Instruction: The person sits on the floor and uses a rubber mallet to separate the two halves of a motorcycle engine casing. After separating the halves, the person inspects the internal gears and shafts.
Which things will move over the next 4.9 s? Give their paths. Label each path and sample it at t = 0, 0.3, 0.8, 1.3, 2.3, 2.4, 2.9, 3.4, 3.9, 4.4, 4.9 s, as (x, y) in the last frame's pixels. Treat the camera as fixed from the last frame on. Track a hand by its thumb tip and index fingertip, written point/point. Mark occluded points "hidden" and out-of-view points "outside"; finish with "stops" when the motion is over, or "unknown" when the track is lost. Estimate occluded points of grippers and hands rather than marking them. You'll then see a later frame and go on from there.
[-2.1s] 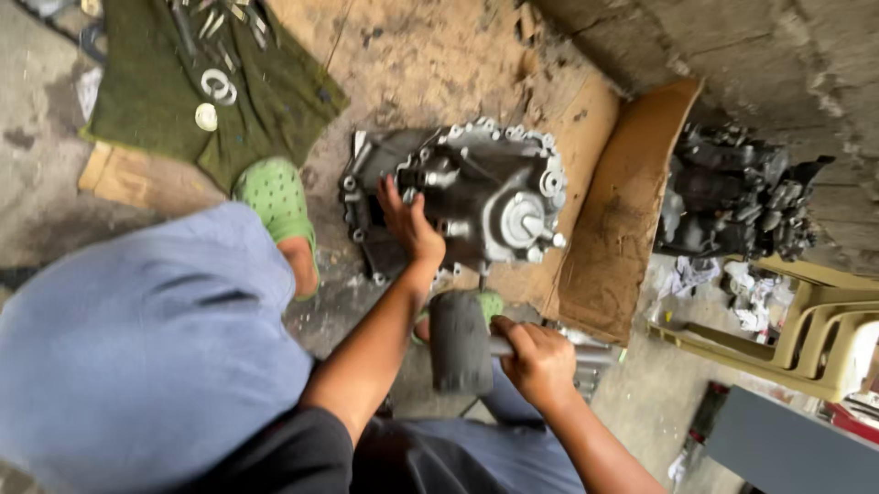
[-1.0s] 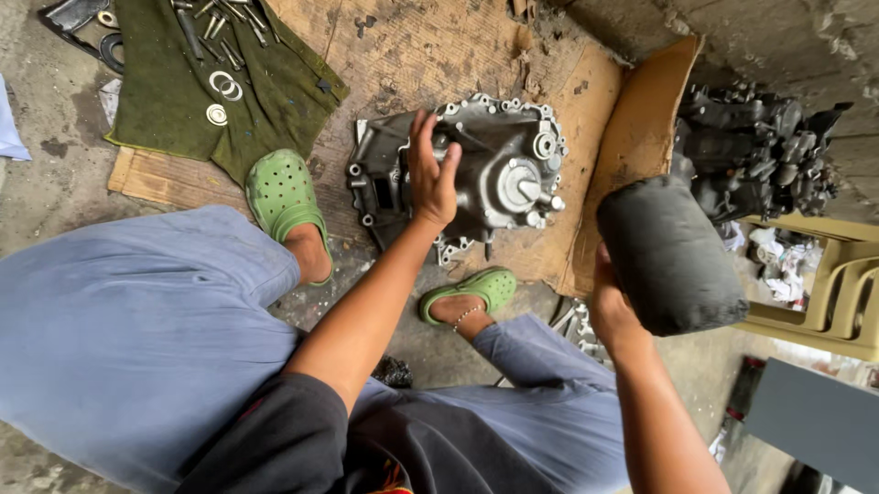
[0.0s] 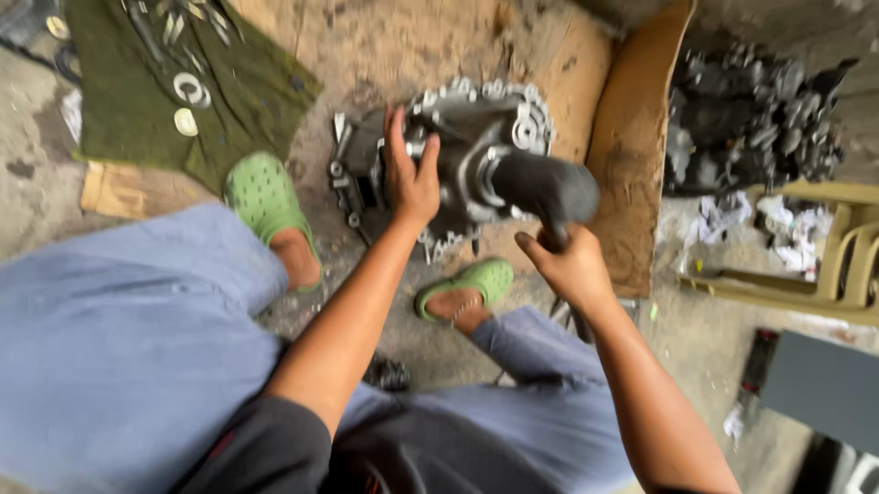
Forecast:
black rubber mallet: (549, 203) (711, 237) (692, 231) (589, 215) (549, 224) (568, 209) (617, 177) (580, 222) (664, 133) (593, 164) (614, 196)
silver metal engine casing: (450, 165) (450, 169) (450, 175) (448, 180) (449, 180) (447, 180) (443, 180) (449, 183) stops
left hand: (435, 132)/(399, 101) (430, 138)/(395, 107) (427, 145)/(394, 117) (425, 148)/(390, 119) (425, 150)/(391, 120) (427, 150)/(391, 120) (426, 155)/(388, 124) (426, 158)/(390, 122) (424, 152)/(380, 115) (420, 156)/(380, 118) (415, 154)/(376, 119)
right hand: (522, 237)/(544, 247) (581, 218)/(598, 229) (568, 230)/(584, 252) (544, 251)/(552, 253) (525, 257)/(538, 259) (553, 255)/(570, 257) (579, 228)/(595, 243) (546, 249)/(565, 252) (593, 193)/(608, 205) (585, 204)/(601, 206) (573, 243)/(586, 245)

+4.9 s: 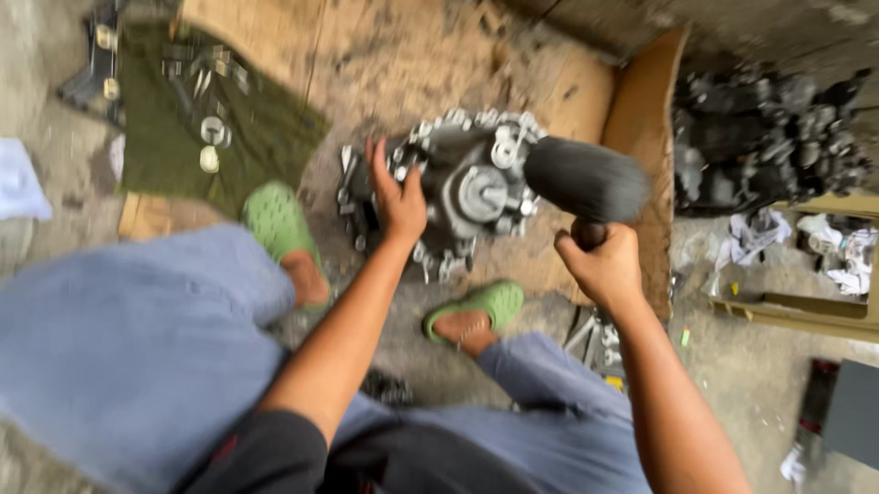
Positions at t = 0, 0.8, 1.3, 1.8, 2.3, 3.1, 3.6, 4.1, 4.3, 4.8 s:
black rubber mallet: (588, 192) (628, 251) (721, 251) (725, 249) (535, 246) (587, 1) (451, 67) (448, 93) (470, 63) (515, 44)
silver metal engine casing: (442, 189) (448, 189) (448, 189) (443, 185) (444, 187) (424, 178) (404, 152) (411, 158) (412, 161) (416, 164)
left hand: (414, 162)/(380, 133) (418, 165)/(385, 136) (416, 163)/(380, 134) (415, 162)/(379, 133) (418, 157)/(380, 126) (437, 171)/(421, 165) (445, 162)/(426, 156) (457, 179)/(427, 167) (455, 172)/(426, 159) (454, 178)/(432, 165)
right hand: (554, 236)/(567, 239) (554, 263)/(565, 266) (596, 236)/(606, 247) (622, 245)/(645, 232) (557, 278)/(565, 256) (569, 110)/(590, 84) (501, 89)/(516, 78) (504, 120)/(510, 114) (523, 103)/(533, 92) (543, 118)/(552, 112)

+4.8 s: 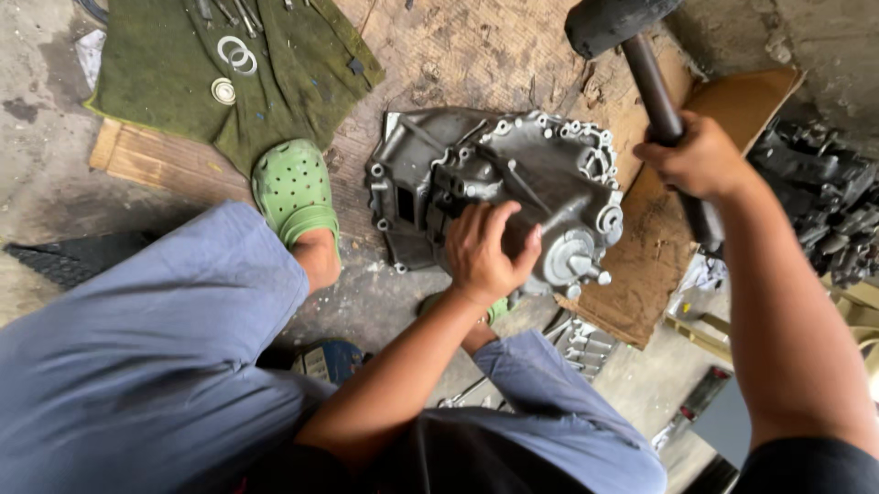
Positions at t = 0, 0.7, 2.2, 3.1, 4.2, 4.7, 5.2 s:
black rubber mallet: (639, 58) (587, 106) (566, 182) (567, 191) (588, 258) (585, 277) (581, 282)
silver metal engine casing: (497, 199) (528, 209) (621, 286) (604, 287) (612, 291) (616, 291) (586, 283)
left hand: (536, 231)/(516, 208) (540, 226)/(521, 205) (599, 304)/(659, 221) (593, 298)/(632, 230) (598, 304)/(641, 238) (604, 303)/(646, 238) (620, 288)/(632, 189)
right hand: (634, 160)/(644, 151) (611, 185)/(625, 172) (558, 254)/(560, 248) (554, 267)/(559, 260) (575, 309)/(578, 313) (581, 315)/(603, 322) (613, 297)/(630, 288)

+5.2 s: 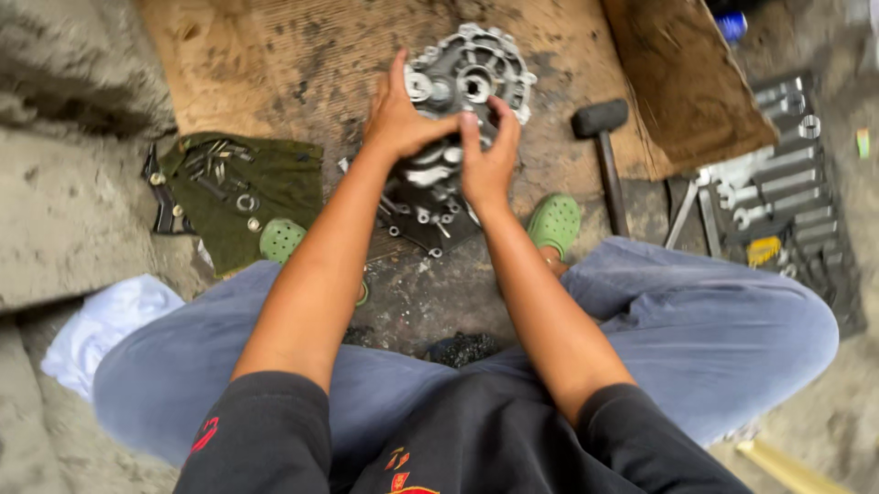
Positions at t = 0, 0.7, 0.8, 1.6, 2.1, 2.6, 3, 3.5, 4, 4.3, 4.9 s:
silver metal engine casing: (446, 130) (429, 123) (430, 121) (435, 104) (438, 126) (447, 117) (457, 119) (447, 124) (372, 76) (367, 58) (310, 45)
left hand: (471, 108)/(400, 45) (360, 166)/(387, 179) (363, 165)/(387, 181) (360, 158)/(379, 190) (372, 176)/(373, 202) (448, 41)/(449, 48) (430, 84)/(430, 76) (417, 57)/(395, 75) (292, 50)/(302, 65) (274, 48)/(282, 76) (313, 156)/(321, 178)
right hand: (470, 119)/(491, 100) (459, 120)/(480, 98) (450, 118)/(471, 93) (405, 44)/outside (457, 122)/(484, 84) (578, 111)/(575, 102) (570, 90)/(544, 83) (578, 110)/(557, 112) outside/(446, 9) outside (288, 83)/(274, 44)

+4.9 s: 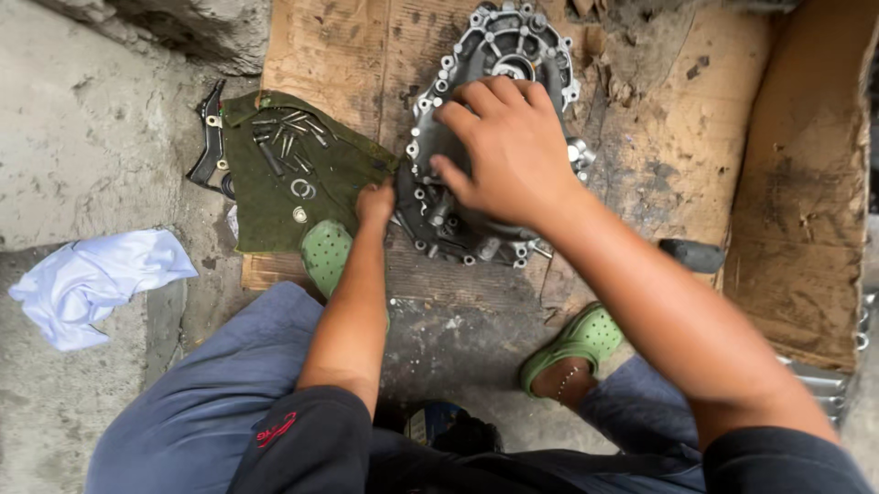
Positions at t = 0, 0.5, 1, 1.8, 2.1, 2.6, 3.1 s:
silver metal engine casing: (492, 137) (509, 132) (534, 127) (603, 136) (651, 122) (657, 114) (660, 129)
left hand: (392, 169)/(387, 191) (368, 179)/(374, 186) (359, 182)/(377, 165) (441, 187)/(430, 208) (531, 171)/(496, 171) (578, 192)/(541, 170) (575, 202)/(544, 181)
right hand: (445, 164)/(451, 117) (453, 147)/(457, 141) (454, 147)/(438, 113) (741, 68)/(734, 55) (817, 35)/(804, 34) (851, 41)/(814, 39) (852, 49)/(823, 42)

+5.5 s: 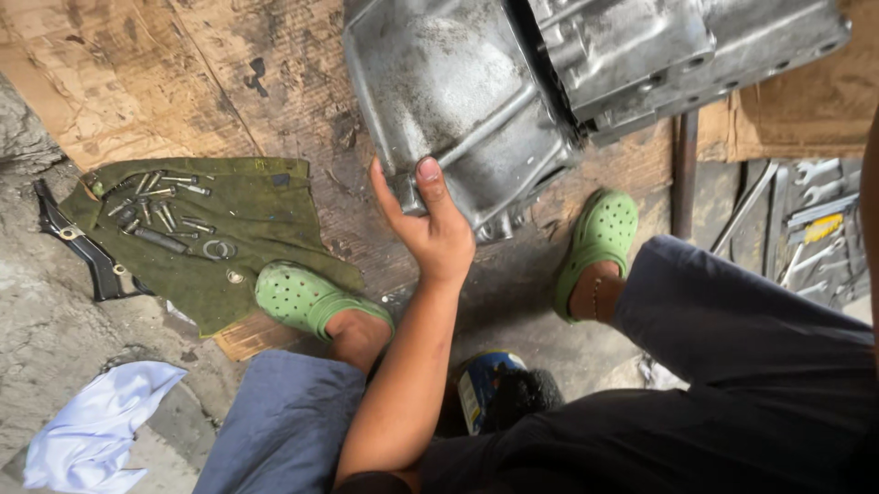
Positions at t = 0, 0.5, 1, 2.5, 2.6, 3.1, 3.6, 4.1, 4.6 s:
silver metal engine casing: (556, 69) (550, 31) outside outside outside outside outside outside outside
left hand: (430, 171)/(392, 149) (379, 98)/(341, 81) (370, 100)/(351, 80) (395, 114)/(399, 89) (403, 120)/(394, 92) (422, 160)/(405, 132) (404, 171)/(398, 139) (433, 161)/(418, 131) (427, 159)/(415, 127)

